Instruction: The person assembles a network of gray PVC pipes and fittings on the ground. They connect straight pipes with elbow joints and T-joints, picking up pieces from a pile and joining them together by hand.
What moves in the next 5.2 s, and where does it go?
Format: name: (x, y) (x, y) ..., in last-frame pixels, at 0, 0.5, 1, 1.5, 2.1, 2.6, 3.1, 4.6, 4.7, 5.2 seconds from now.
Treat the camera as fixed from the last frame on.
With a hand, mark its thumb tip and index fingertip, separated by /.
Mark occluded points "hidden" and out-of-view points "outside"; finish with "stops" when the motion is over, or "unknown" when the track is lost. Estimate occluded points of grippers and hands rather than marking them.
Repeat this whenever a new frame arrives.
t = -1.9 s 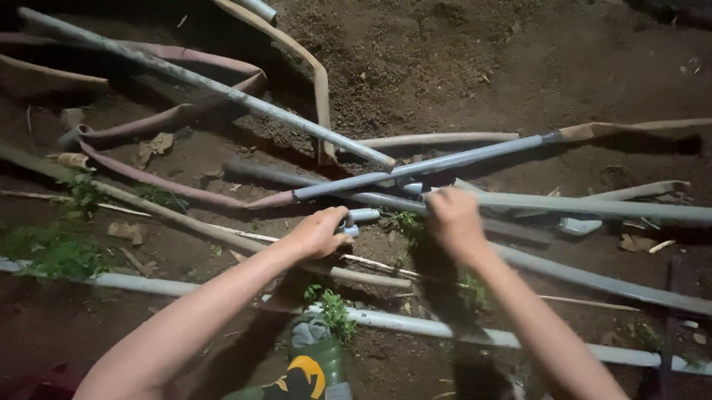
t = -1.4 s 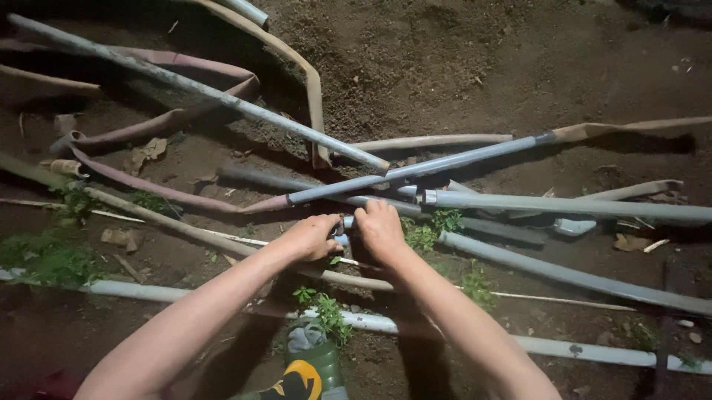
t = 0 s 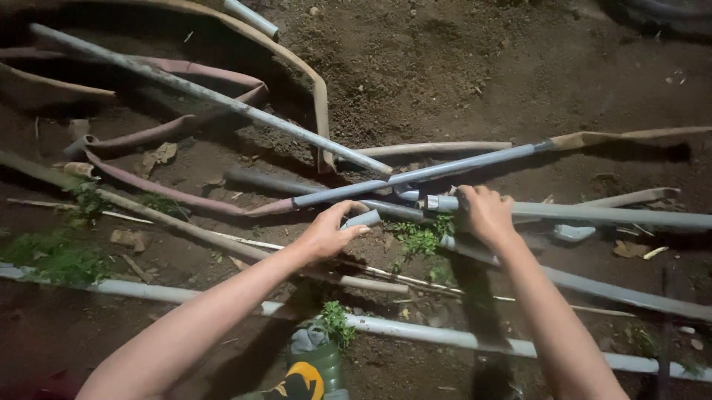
long gray PVC pipe with socket end: (573, 212) (559, 224) (557, 231) (561, 231) (595, 206) (578, 206) stops
small gray PVC elbow: (360, 221) (369, 226) (370, 232) (376, 233) (351, 221) stops
wide gray PVC elbow: (574, 233) (574, 233) (574, 233) (574, 233) (574, 233) (574, 233) (574, 233) (528, 221) stops
left hand: (366, 230)/(365, 208) (374, 238)/(375, 216) (375, 239)/(378, 223) (383, 242)/(384, 222) (351, 228)/(351, 208) (351, 230)/(350, 213) (363, 236)/(363, 218) (331, 235)/(339, 231) (329, 236)/(334, 233) (335, 238)/(342, 220)
right hand: (470, 213)/(462, 189) (436, 243)/(438, 213) (434, 248)/(432, 221) (433, 242)/(429, 222) (466, 214)/(471, 192) (524, 222)/(523, 218) (496, 233)/(495, 217) (529, 237)/(548, 225) (528, 233)/(548, 222) (526, 231)/(547, 225)

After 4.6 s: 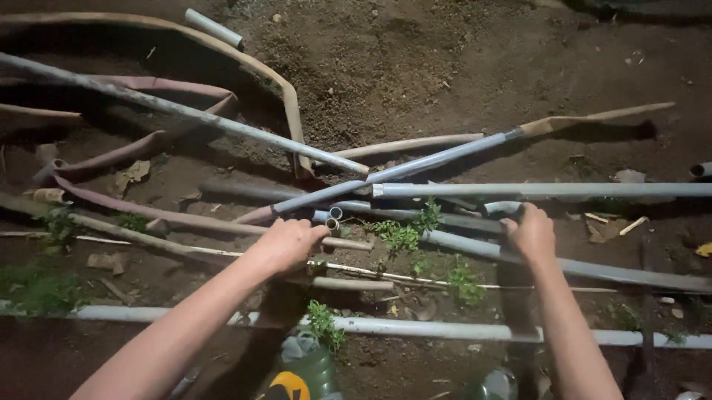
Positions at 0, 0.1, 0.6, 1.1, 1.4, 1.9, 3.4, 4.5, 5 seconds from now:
long gray PVC pipe with socket end: (545, 190) (545, 190) (545, 190) (545, 190) (545, 190) (523, 201) (524, 213) (519, 185) (519, 185)
wide gray PVC elbow: (504, 208) (503, 208) (504, 208) (401, 212) (333, 213) (326, 216) (340, 229) (372, 229) (372, 229)
left hand: (311, 239)/(318, 234) (309, 240)/(314, 237) (316, 242)/(321, 223) (366, 263)/(361, 233) (343, 212)/(338, 205) (335, 224)/(324, 206) (345, 241)/(343, 218) (343, 254)/(345, 231) (332, 209)/(332, 199)
right hand: (506, 223)/(523, 210) (504, 220)/(522, 208) (501, 218)/(522, 210) (414, 226)/(432, 221) (353, 246)/(363, 223) (406, 224)/(402, 197) (400, 234)/(390, 217) (527, 266)/(504, 241) unknown

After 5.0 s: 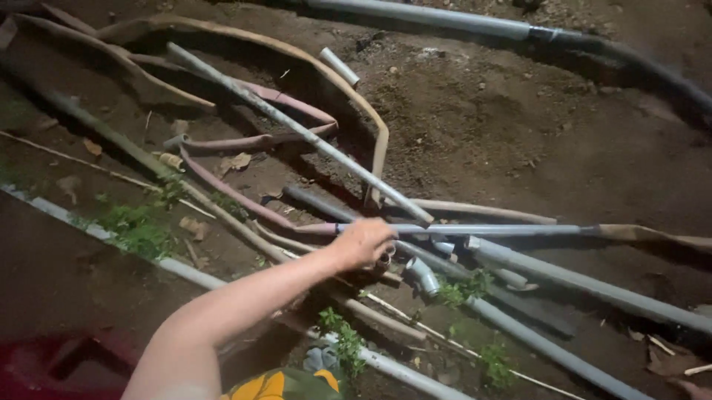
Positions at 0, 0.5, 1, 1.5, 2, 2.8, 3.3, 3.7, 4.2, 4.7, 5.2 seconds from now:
flattened tan hose: (323, 67) (315, 67) (316, 46) (372, 129) (379, 254) (333, 188) (312, 195) (306, 194) (319, 216) (343, 244) (353, 248)
left hand: (392, 244)/(395, 234) (387, 158)/(373, 154) (392, 125)/(374, 130) (413, 215)/(394, 209) (350, 254)/(369, 195) (389, 226)/(391, 222) (376, 199)/(383, 193) (385, 209)/(375, 207) (420, 244)/(405, 238) (403, 262)/(397, 255) (437, 245)/(434, 239)

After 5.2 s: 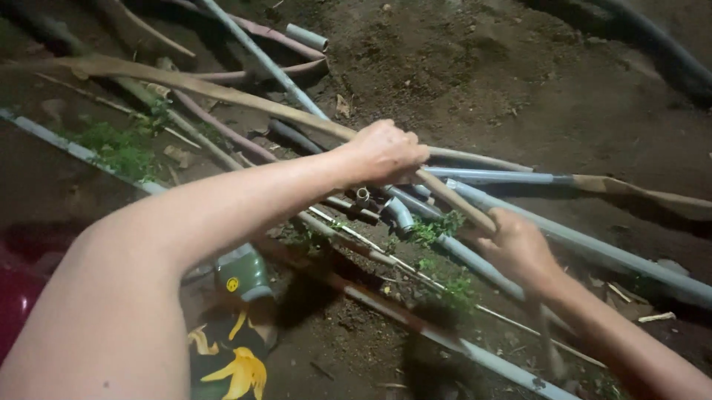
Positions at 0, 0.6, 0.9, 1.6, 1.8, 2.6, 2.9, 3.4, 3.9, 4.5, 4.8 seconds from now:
long gray PVC pipe with socket end: (584, 241) (584, 241) (584, 241) (584, 241) (584, 241) (580, 251) (585, 265) (578, 274) (572, 278) (559, 280) (568, 272)
flattened tan hose: (317, 123) (290, 131) (275, 164) (302, 39) (269, 108) stops
long round brown hose: (217, 153) (217, 153) (217, 153) (217, 153) (217, 153) (213, 165) (219, 159) (225, 157) (219, 160) (223, 163) (233, 153)
left hand: (409, 169)/(406, 163) (373, 183)/(365, 171) (368, 201)/(353, 200) (279, 34)/(279, 42) (283, 116)/(283, 108) (343, 235)/(329, 226) (350, 214)/(336, 209) (354, 217)/(341, 209) (350, 226)/(340, 218) (377, 239)/(366, 236) (370, 220)/(367, 213)
right hand: (476, 249)/(486, 227) (464, 281)/(471, 261) (452, 288)/(467, 275) (451, 250)/(465, 214) (490, 237)/(502, 223) (483, 232)/(483, 214) (487, 249)/(488, 224) (467, 256)/(471, 232) (461, 263)/(465, 241) (452, 265)/(450, 244) (456, 253)/(460, 230)

